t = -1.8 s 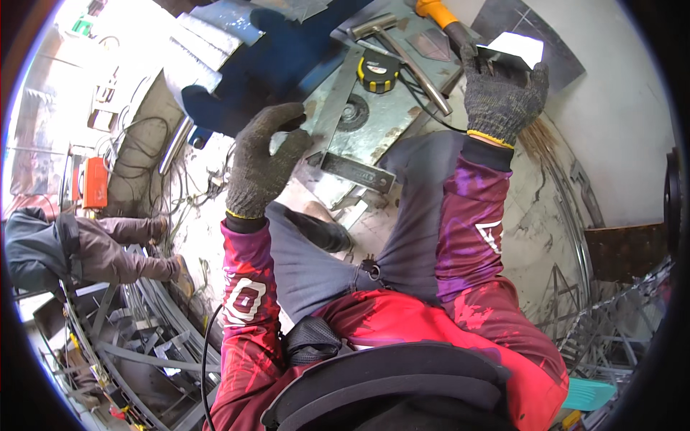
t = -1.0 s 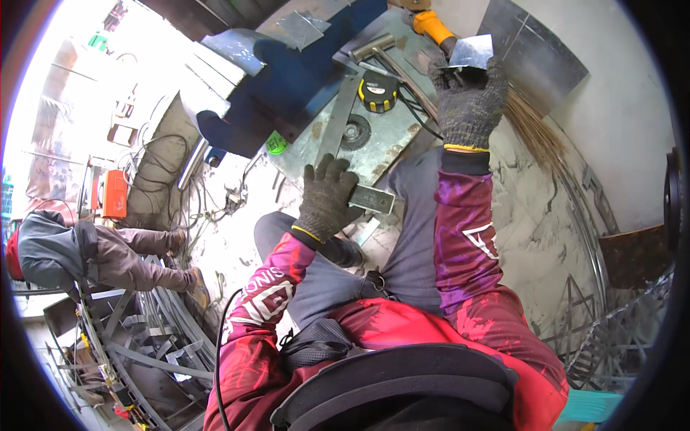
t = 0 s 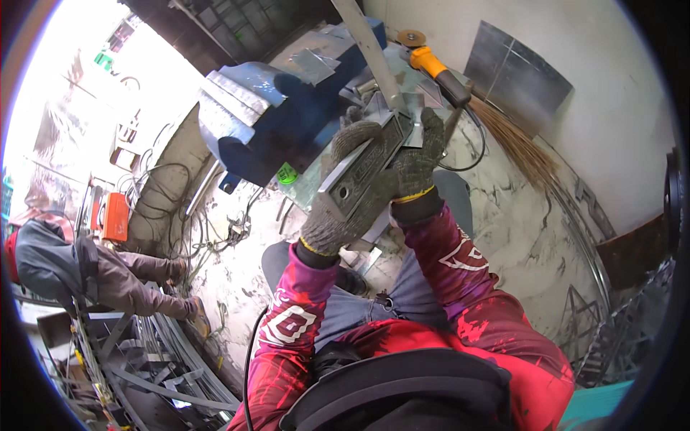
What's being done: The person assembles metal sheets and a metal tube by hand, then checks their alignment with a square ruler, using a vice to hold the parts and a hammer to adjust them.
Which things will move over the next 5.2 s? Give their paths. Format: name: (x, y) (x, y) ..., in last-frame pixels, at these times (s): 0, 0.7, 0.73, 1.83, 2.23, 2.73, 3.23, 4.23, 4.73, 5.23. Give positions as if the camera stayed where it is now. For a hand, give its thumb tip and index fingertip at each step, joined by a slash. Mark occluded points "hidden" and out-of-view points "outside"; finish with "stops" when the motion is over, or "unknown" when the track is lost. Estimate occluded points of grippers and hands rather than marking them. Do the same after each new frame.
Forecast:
steel try square: (388, 92) (376, 150) (373, 154) (381, 87) (346, 93) (351, 106) (363, 102) (362, 98) (356, 96) (353, 97)
small bent metal sheet: (413, 121) (395, 126) (394, 125) (392, 150) (388, 145) (399, 149) (405, 152) (414, 154) (410, 151) (410, 149)
left hand: (391, 179)/(369, 133) (389, 163)/(380, 127) (383, 162)/(375, 129) (314, 202)/(320, 157) (324, 201)/(319, 153) (338, 197)/(333, 172) (344, 188)/(340, 153) (353, 186)/(355, 142) (352, 180)/(350, 137) (346, 175)/(347, 131)
right hand: (432, 107)/(379, 95) (402, 122)/(389, 97) (387, 127)/(388, 99) (359, 149)/(363, 124) (425, 107)/(378, 92) (430, 107)/(381, 97) (416, 113)/(390, 91) (447, 124)/(408, 98) (425, 119)/(399, 96) (434, 121)/(400, 103)

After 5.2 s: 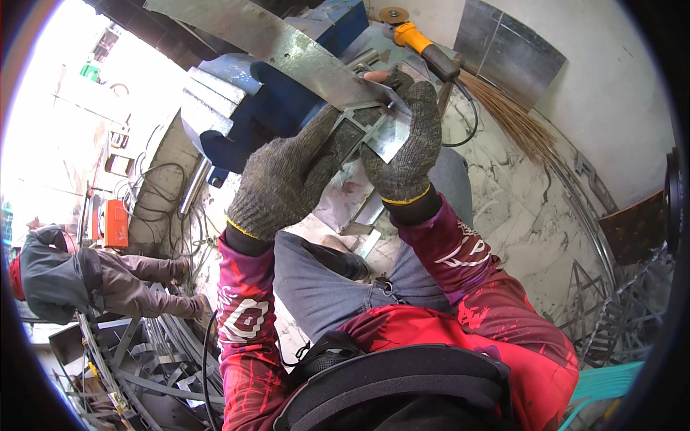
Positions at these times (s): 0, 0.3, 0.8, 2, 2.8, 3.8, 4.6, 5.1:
steel try square: (329, 78) (329, 75) (319, 72) (323, 76) (338, 83) (350, 83) (357, 82) (366, 83)
small bent metal sheet: (392, 127) (392, 127) (386, 123) (387, 128) (391, 132) (391, 145) (409, 131) (417, 105)
left hand: (328, 160)/(326, 113) (328, 159)/(325, 112) (321, 157)/(320, 112) (326, 159)/(327, 112) (341, 160)/(341, 111) (351, 168)/(359, 120) (361, 170)/(365, 122) (371, 159)/(370, 111)
right hand: (415, 94)/(378, 78) (417, 92)/(380, 78) (422, 91)/(376, 78) (381, 103)/(373, 77) (367, 124)/(385, 76) (417, 87)/(377, 78) (448, 85)/(391, 65) (449, 80)/(392, 69)

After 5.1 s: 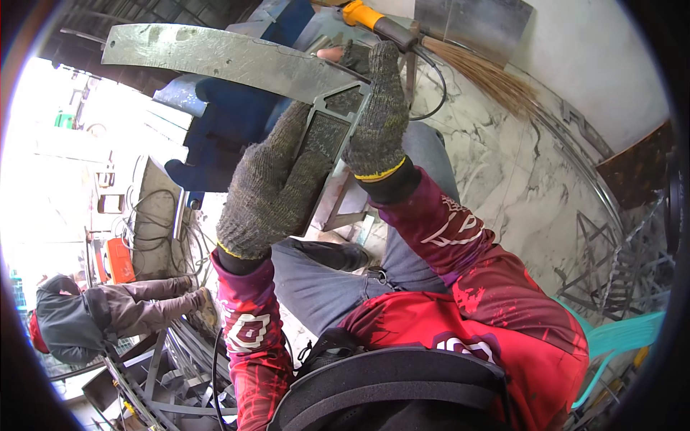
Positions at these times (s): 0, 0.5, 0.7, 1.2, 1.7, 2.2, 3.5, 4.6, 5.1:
steel try square: (302, 78) (297, 78) (292, 81) (290, 85) (293, 83) (293, 81) (340, 159) (267, 133) (269, 147)
small bent metal sheet: (364, 86) (365, 87) (368, 91) (370, 94) (371, 93) (370, 89) (412, 54) (415, 56) (409, 61)
left hand: (321, 156)/(314, 105) (318, 162)/(313, 111) (315, 165)/(309, 108) (321, 169)/(311, 116) (325, 168)/(318, 121) (319, 162)/(312, 111) (333, 217)/(334, 190) (302, 187)/(292, 164) (284, 170)/(289, 164)
right hand: (394, 52)/(330, 55) (378, 63)/(334, 58) (380, 60)/(330, 58) (377, 66)/(332, 60) (374, 64)/(330, 62) (377, 62)/(332, 62) (439, 40)/(403, 30) (438, 42)/(411, 30) (435, 45)/(400, 37)

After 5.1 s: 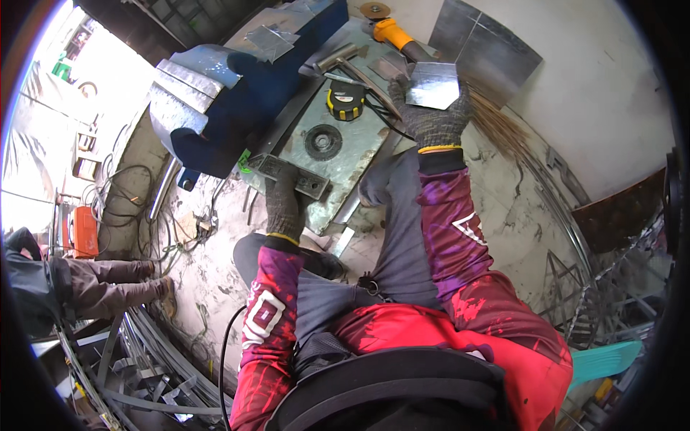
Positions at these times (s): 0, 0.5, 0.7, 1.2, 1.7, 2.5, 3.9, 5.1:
steel try square: (274, 140) (285, 181) stops
small bent metal sheet: (433, 86) (326, 181) (312, 200) (352, 177) (335, 123) (319, 148) stops
large welded sheet-metal tray: hidden hidden hidden hidden hidden hidden (458, 310) (191, 92)
left hand: (285, 167)/(291, 162) (293, 187)/(273, 156) (290, 207)/(285, 193) (334, 237)/(336, 221) (275, 236)/(279, 231) (292, 238)/(292, 232) (313, 245)/(308, 233) (92, 171)/(119, 130)
right hand: (460, 77)/(429, 62) (314, 135)/(286, 148) (308, 170)/(284, 184) (354, 188)/(349, 171) (349, 117)/(351, 106) (395, 181)/(402, 160) (451, 315)/(453, 317) (311, 50)/(291, 45)

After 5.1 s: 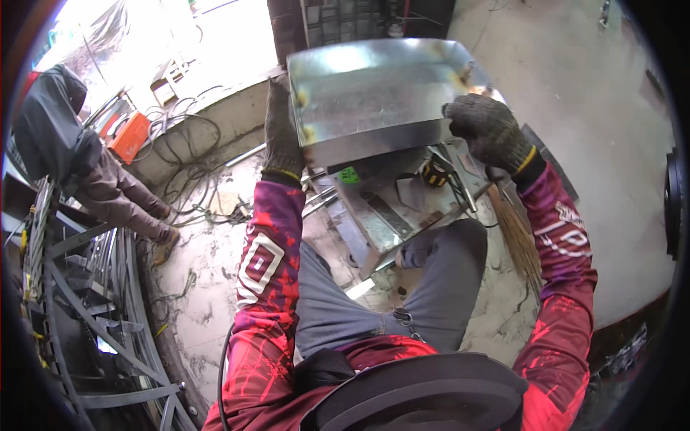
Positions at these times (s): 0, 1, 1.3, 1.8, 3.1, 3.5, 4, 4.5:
large welded sheet-metal tray: (383, 99) (353, 79) (350, 76) (360, 76) (389, 93) (379, 91) (380, 97) (345, 92)
left hand: (275, 81)/(296, 78) (329, 94)/(326, 91) (340, 84)/(336, 90) (354, 99)/(345, 98) (358, 69)/(354, 82) (352, 92)/(352, 91) (365, 83)/(360, 99) (337, 74)/(335, 76)
right hand: (461, 124)/(455, 115) (426, 74)/(426, 51) (447, 94)/(448, 81) (469, 84)/(465, 72) (490, 102)/(488, 92) (485, 100)/(482, 91) stops

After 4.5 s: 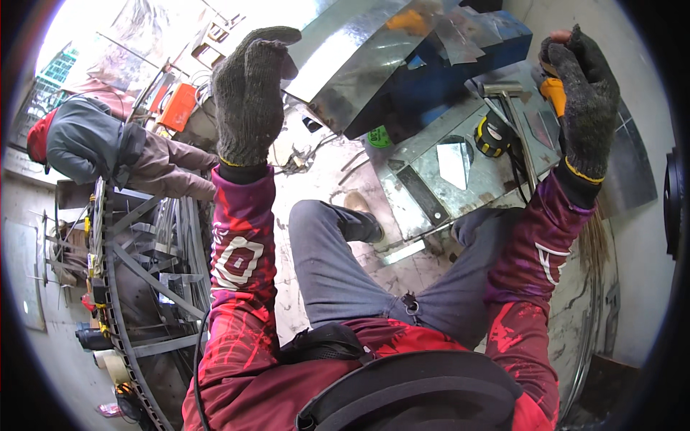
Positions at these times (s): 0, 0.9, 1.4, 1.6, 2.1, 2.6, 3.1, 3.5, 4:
left hand: (273, 43)/(297, 37) (223, 56)/(234, 44) (272, 173)/(248, 160) (319, 213)/(307, 197) (334, 203)/(328, 197) (330, 203)/(326, 199) (339, 203)/(336, 198) (329, 205)/(327, 201) (330, 203)/(328, 199)
right hand: (557, 50)/(552, 34) (556, 51)/(555, 40) (559, 87)/(557, 84) (530, 197)/(532, 197) (475, 271)/(480, 256) (437, 243)/(438, 231) (393, 234)/(390, 220) (389, 242)/(390, 232) (387, 241)/(390, 233)

